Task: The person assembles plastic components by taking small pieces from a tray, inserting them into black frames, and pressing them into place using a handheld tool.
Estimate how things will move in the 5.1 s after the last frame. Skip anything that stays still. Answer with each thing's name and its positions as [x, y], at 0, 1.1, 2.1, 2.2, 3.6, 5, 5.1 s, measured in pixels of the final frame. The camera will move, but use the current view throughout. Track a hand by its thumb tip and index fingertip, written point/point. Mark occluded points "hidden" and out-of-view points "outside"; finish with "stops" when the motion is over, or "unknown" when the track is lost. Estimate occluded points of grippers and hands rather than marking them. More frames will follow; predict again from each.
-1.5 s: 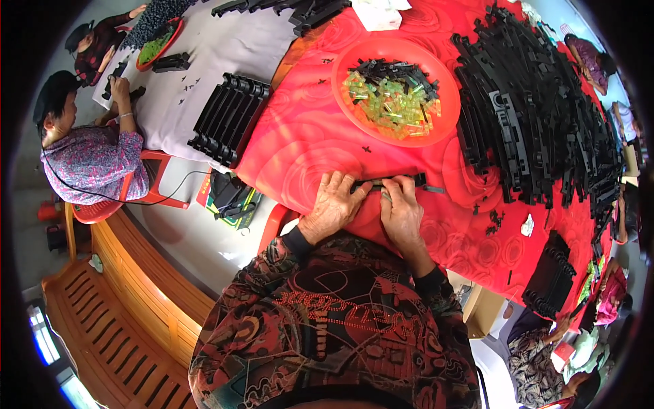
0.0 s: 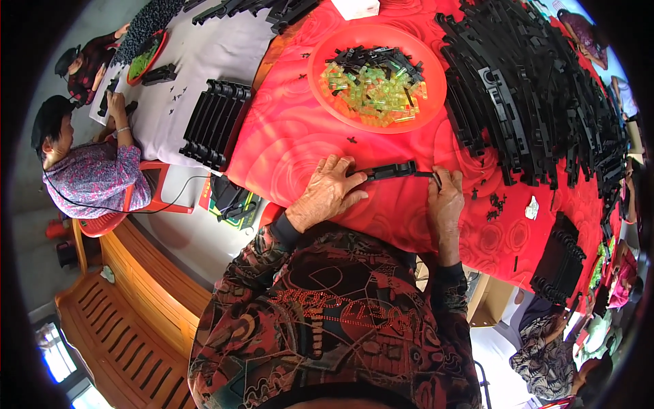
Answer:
slim metal hand tool: [437, 182] [444, 189] hidden hidden [402, 189] [399, 176] [392, 177]
small flat black strip: [424, 175] [426, 179] [375, 228] [373, 228] [354, 200] stops
left hand: [363, 195]/[364, 175] [364, 173]/[363, 165] [364, 213]/[366, 230] [364, 218]/[364, 234] [347, 211]/[344, 205] stops
right hand: [433, 180]/[437, 167] [438, 184]/[442, 189] [400, 234]/[396, 227] [396, 239]/[389, 231] [401, 187]/[401, 183] [395, 174]/[396, 173] [387, 175]/[389, 174]

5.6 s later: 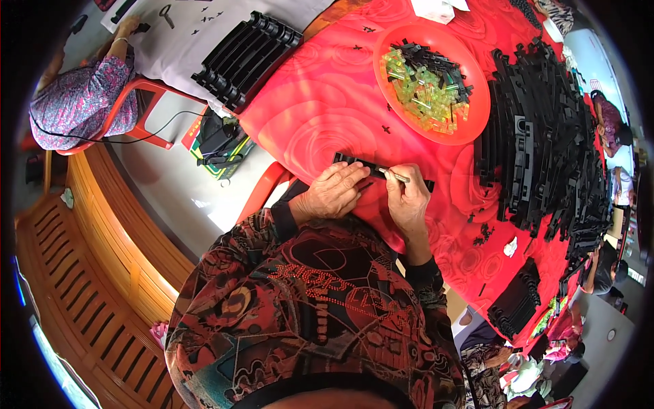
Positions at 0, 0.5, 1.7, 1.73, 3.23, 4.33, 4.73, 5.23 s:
slim metal hand tool: [394, 175] [430, 197] [411, 186] [411, 186] [394, 189] [405, 181] [405, 180] [417, 183]
small flat black strip: [364, 185] [381, 194] [381, 172] [381, 172] [378, 176] [386, 174] stops
left hand: [354, 193]/[355, 186] [370, 199]/[369, 193] [345, 181]/[357, 169] [345, 181]/[357, 169] [348, 183]/[375, 175] [356, 180]/[381, 172] [362, 167]/[362, 155] [371, 171]/[366, 165]
right hand: [388, 172]/[393, 170] [418, 193]/[416, 189] [395, 176]/[398, 182] [395, 176]/[398, 182] [390, 178]/[396, 185] [395, 176]/[404, 183] [396, 176]/[405, 181] [401, 175]/[408, 184]

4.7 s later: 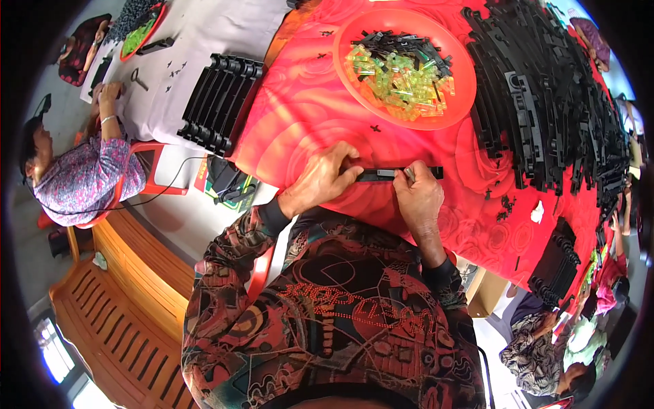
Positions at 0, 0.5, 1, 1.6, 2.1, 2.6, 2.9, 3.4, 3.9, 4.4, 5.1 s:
long black plastic frame: [390, 174] [392, 172] [384, 166] [388, 160] [392, 161] [391, 167] [390, 173] [400, 181] [396, 185] [380, 177] [380, 178]
slim metal hand tool: [409, 175] [421, 175] [410, 179] [403, 157] [411, 162] [413, 173] [411, 179] [414, 190] [406, 196] [397, 176] [398, 174]
small flat black strip: [385, 173] [387, 171] [379, 176] [379, 167] [385, 167] [382, 174] [380, 179] [390, 186] [386, 191] [377, 176] [377, 178]
left hand: [361, 175]/[358, 162] [371, 175]/[364, 171] [361, 181]/[360, 168] [368, 176]/[372, 166] [371, 176]/[376, 167] [369, 182]/[373, 173] [368, 187]/[375, 177] [375, 193]/[384, 183] [379, 193]/[372, 184] [368, 179]/[358, 170] [359, 203]/[370, 183]
right hand: [398, 173]/[409, 176] [403, 171]/[412, 178] [394, 176]/[404, 180] [389, 156]/[402, 157] [394, 158]/[405, 158] [393, 171]/[402, 171] [393, 175]/[400, 183] [403, 181]/[411, 188] [395, 191]/[406, 191] [386, 175]/[396, 179] [387, 173]/[398, 175]

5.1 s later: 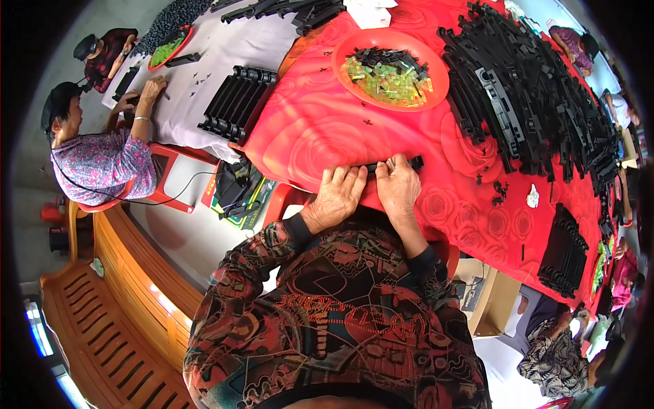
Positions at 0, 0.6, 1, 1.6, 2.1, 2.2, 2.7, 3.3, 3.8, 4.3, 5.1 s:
slim metal hand tool: [391, 165] [395, 170] [398, 173] [399, 179] [399, 186] [399, 183] [416, 183] [425, 172] [416, 169] stops
small flat black strip: [372, 168] [376, 171] [380, 174] [383, 176] hidden hidden hidden hidden hidden hidden hidden
left hand: [357, 192]/[366, 170] [359, 197]/[369, 176] [366, 197]/[375, 178] [364, 199]/[376, 181] [369, 199]/[383, 181] [368, 196]/[383, 177] [368, 198]/[381, 174] [378, 194]/[388, 170] [381, 192]/[386, 175] stops
right hand: [382, 164]/[391, 167] [383, 173]/[392, 174] [388, 170]/[396, 174] [390, 174]/[397, 179] [392, 181]/[397, 181] [391, 179]/[396, 178] [401, 180]/[395, 175] [422, 167]/[420, 168] [406, 168]/[413, 164] [404, 169]/[411, 170] [401, 167]/[409, 170]

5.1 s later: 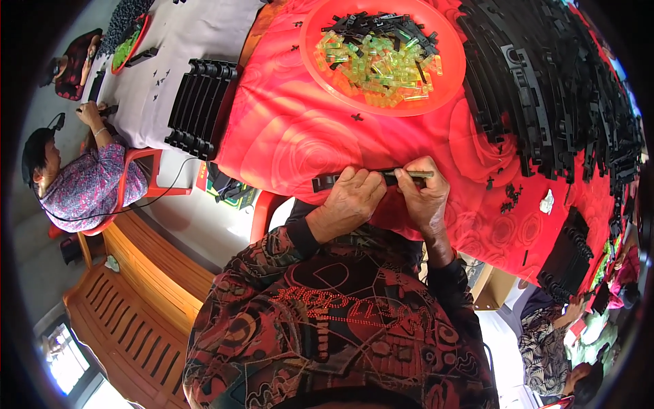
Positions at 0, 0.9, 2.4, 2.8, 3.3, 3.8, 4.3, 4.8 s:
long black plastic frame: [374, 178] [373, 172] [233, 112] stops
long black plastic frame: hidden hidden hidden hidden hidden [483, 95] [473, 73] [428, 154]
slim metal hand tool: [412, 174] [416, 163] [405, 185] [402, 188] [394, 196] [462, 179] [466, 95] [442, 82]
left hand: [373, 197]/[381, 183] [378, 194]/[382, 179] [248, 112]/[245, 106] [247, 114]/[244, 109] [237, 108]/[230, 109] [243, 111]/[230, 103] [345, 181]/[342, 173] [341, 183]/[333, 165]
right hand: [398, 170]/[408, 176] [404, 161]/[414, 166] [402, 179]/[408, 178] [399, 181]/[405, 182] [402, 180]/[396, 190] [459, 167]/[448, 171] [466, 98]/[472, 99] [453, 180]/[456, 180]

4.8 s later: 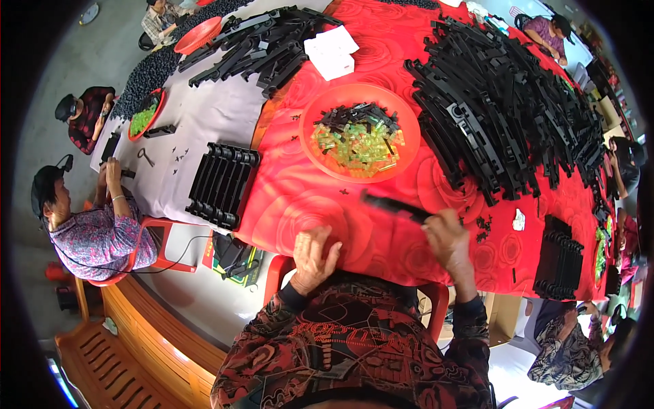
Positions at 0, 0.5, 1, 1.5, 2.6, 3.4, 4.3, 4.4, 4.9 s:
long black plastic frame: [404, 210] [354, 214] [360, 217] [358, 218] [357, 218] [359, 220] stops
slim metal hand tool: [408, 152] [384, 146] [355, 140] [343, 138] hidden [373, 224] [393, 219] [389, 219] [383, 220]
small yellow-green vial: hidden hidden hidden hidden [364, 251] [358, 224] [366, 223] stops
left hand: [339, 245]/[332, 229] [334, 227]/[328, 206] [338, 231]/[330, 211] [338, 232]/[328, 211] [359, 256]/[359, 248] [345, 239]/[344, 224] [350, 237]/[358, 225] stops
right hand: [427, 226]/[430, 224] [385, 218]/[382, 210] [353, 145]/[356, 138] [349, 143]/[352, 135] [373, 249]/[374, 247] [371, 223]/[370, 218] [385, 220]/[386, 215] [382, 221]/[383, 216] [378, 220]/[380, 215]

